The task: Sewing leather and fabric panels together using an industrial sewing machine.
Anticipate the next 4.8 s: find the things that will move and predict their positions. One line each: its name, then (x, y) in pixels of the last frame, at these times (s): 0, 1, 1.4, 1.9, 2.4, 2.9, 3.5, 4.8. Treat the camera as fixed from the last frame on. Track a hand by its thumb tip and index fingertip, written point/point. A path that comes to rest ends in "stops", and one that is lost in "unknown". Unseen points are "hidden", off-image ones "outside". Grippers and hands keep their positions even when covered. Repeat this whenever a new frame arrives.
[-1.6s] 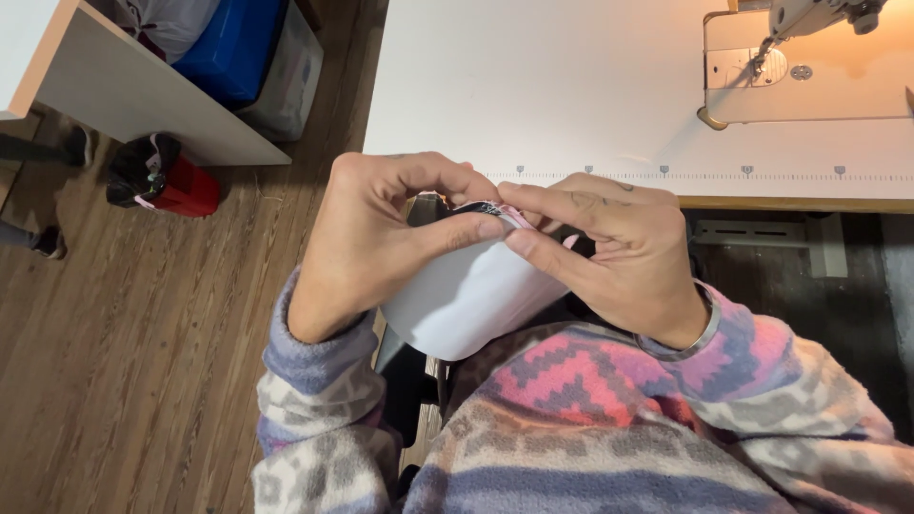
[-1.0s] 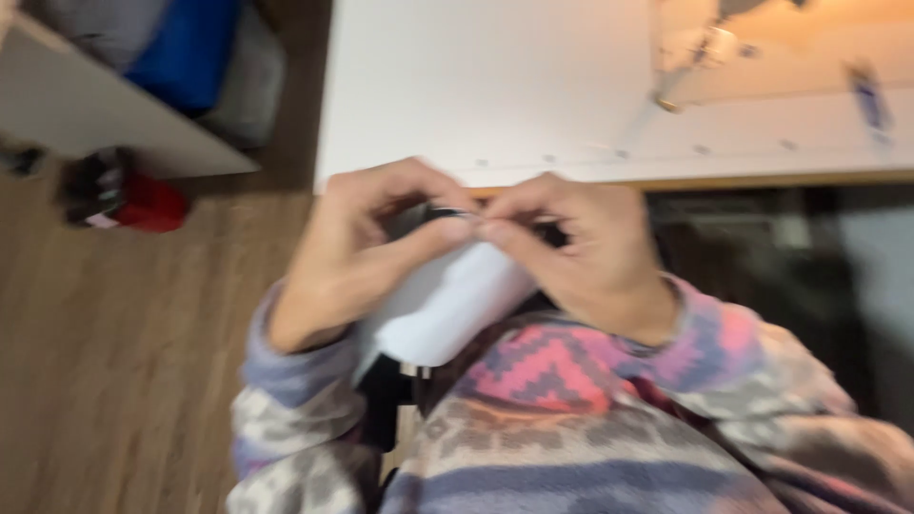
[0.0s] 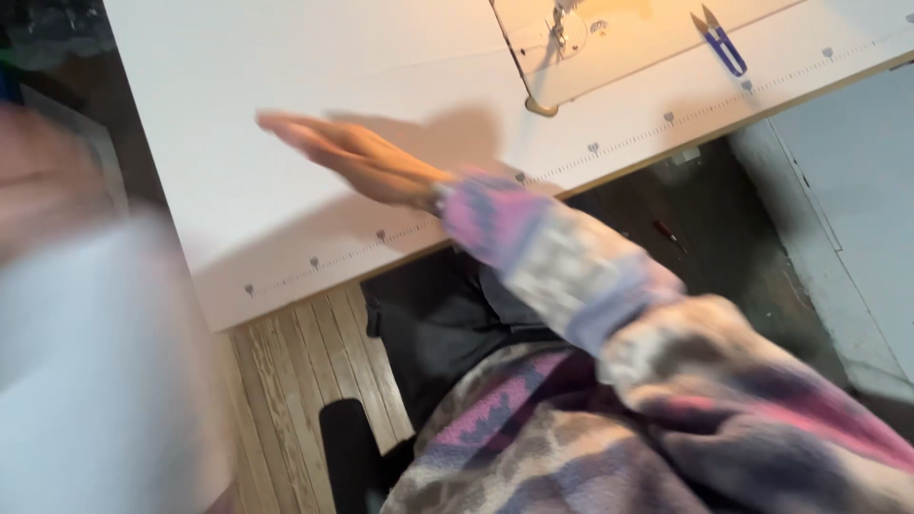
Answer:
white, pink and black leather and fabric panels: hidden (432, 212) (421, 173) (425, 153) (435, 156) (433, 161) (434, 164) (434, 178)
right hand: (306, 138)/(292, 118) (519, 168)/(498, 175) (517, 169)/(534, 145) (567, 78)/(537, 36) (542, 98)/(530, 56) (542, 121)/(525, 68) (552, 124)/(538, 86) (563, 103)/(575, 90)

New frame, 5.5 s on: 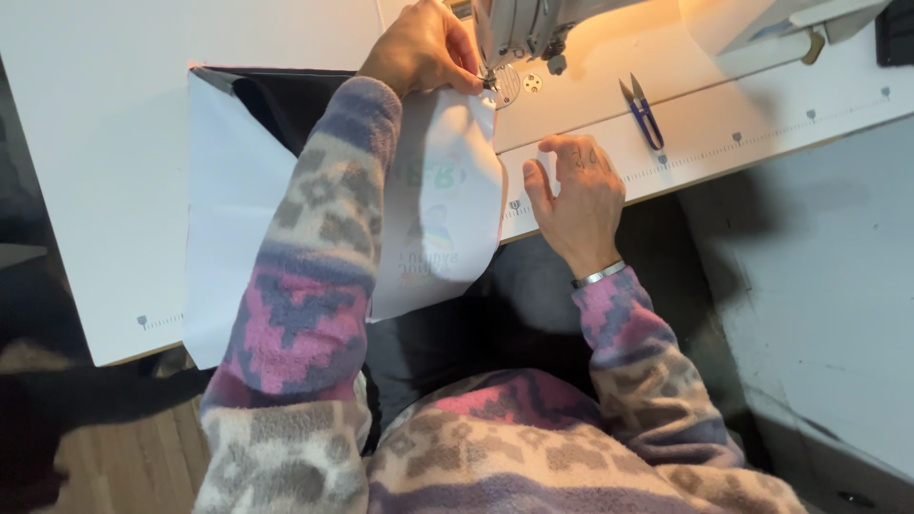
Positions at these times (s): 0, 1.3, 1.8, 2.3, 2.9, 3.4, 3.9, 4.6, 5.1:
white, pink and black leather and fabric panels: (388, 200) (396, 202) (397, 201) (396, 201) (398, 201) (403, 214) (402, 200) stops
right hand: (530, 165)/(545, 149) (528, 166)/(544, 148) (528, 165)/(544, 148) (529, 164)/(545, 147) (530, 165)/(546, 148) (760, 83)/(772, 43) (789, 92)/(775, 48) (779, 95)/(759, 58) (779, 89)/(761, 56)

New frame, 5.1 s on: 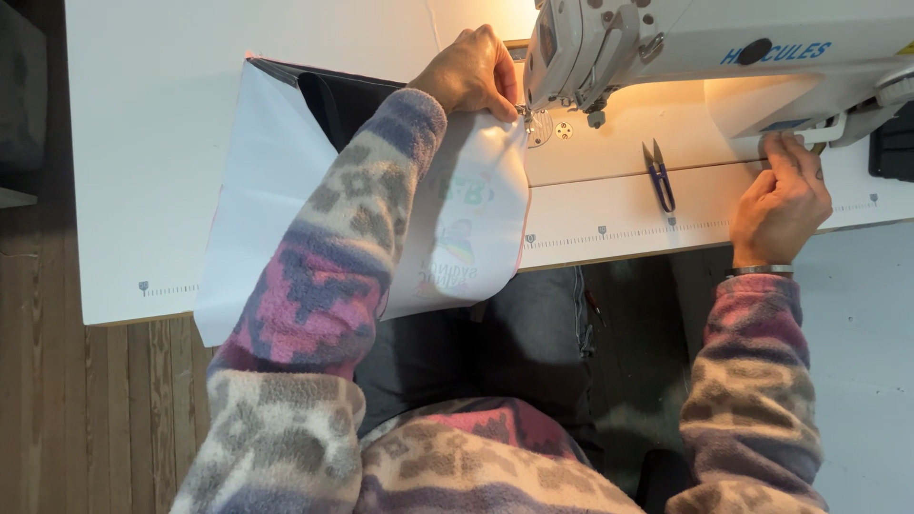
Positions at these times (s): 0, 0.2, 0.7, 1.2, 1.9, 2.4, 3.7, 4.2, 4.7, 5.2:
white, pink and black leather and fabric panels: (421, 207) (421, 206) (421, 205) (421, 208) (420, 207) (421, 207) (421, 206) (422, 213) (417, 232) (410, 240)
left hand: (508, 117)/(509, 100) (508, 118)/(509, 100) (507, 121)/(507, 106) (507, 125)/(507, 110) (505, 126)/(507, 111) (507, 127)/(506, 112) (507, 128)/(509, 113) (514, 127)/(509, 114) (494, 154)/(506, 114) (477, 178)/(513, 157)
right hand: (783, 174)/(770, 141) (782, 174)/(769, 141) (781, 173)/(767, 142) (777, 172)/(763, 140) (777, 173)/(763, 140) (776, 171)/(763, 141) (784, 171)/(803, 123) (785, 180)/(810, 134) (544, 285)/(547, 274) (490, 305)/(481, 326)

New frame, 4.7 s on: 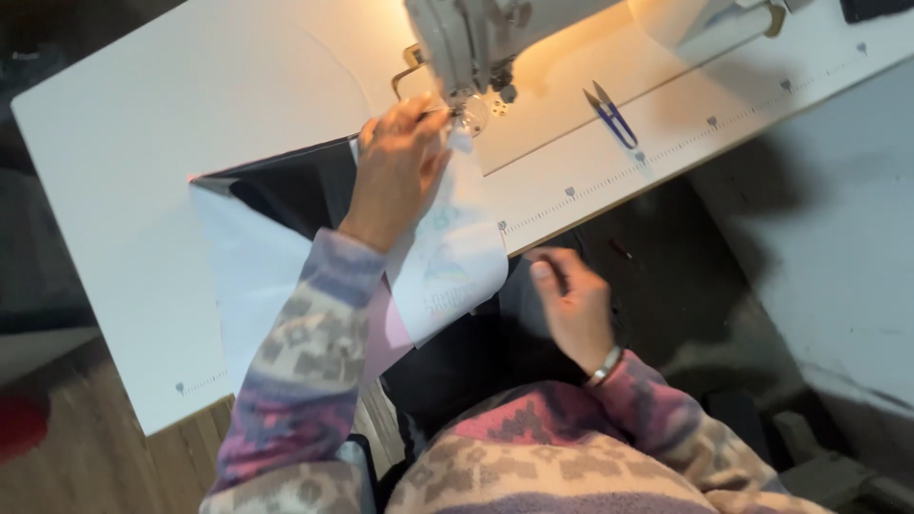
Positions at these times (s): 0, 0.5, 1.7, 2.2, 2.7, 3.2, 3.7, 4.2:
white, pink and black leather and fabric panels: (400, 257) (397, 267) (428, 284) (425, 272) (441, 281) (401, 268) (395, 258) (395, 260)
left hand: (445, 155)/(441, 113) (437, 185)/(463, 151) (463, 184)/(482, 149) (472, 160)/(476, 138) (460, 161)/(460, 126) (451, 166)/(463, 124) (449, 148)/(461, 115) (454, 138)/(460, 104)
right hand: (540, 262)/(539, 250) (495, 300)/(495, 321) (557, 354)/(548, 352) (554, 345)/(546, 345) (567, 349)/(556, 348) (569, 347)/(558, 347) (568, 337)/(555, 338) (583, 316)/(570, 317)

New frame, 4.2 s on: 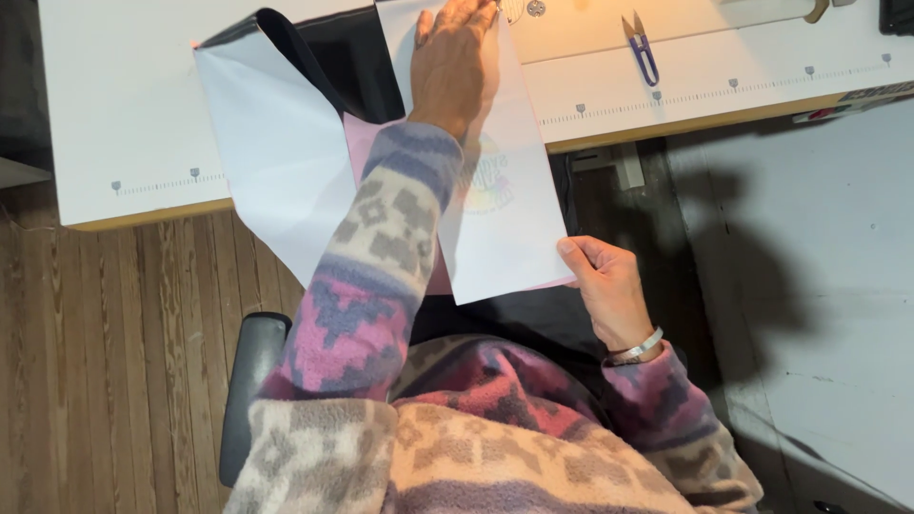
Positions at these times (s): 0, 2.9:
white, pink and black leather and fabric panels: (393, 143) (410, 132)
right hand: (565, 243)/(551, 248) (547, 205)/(536, 217)

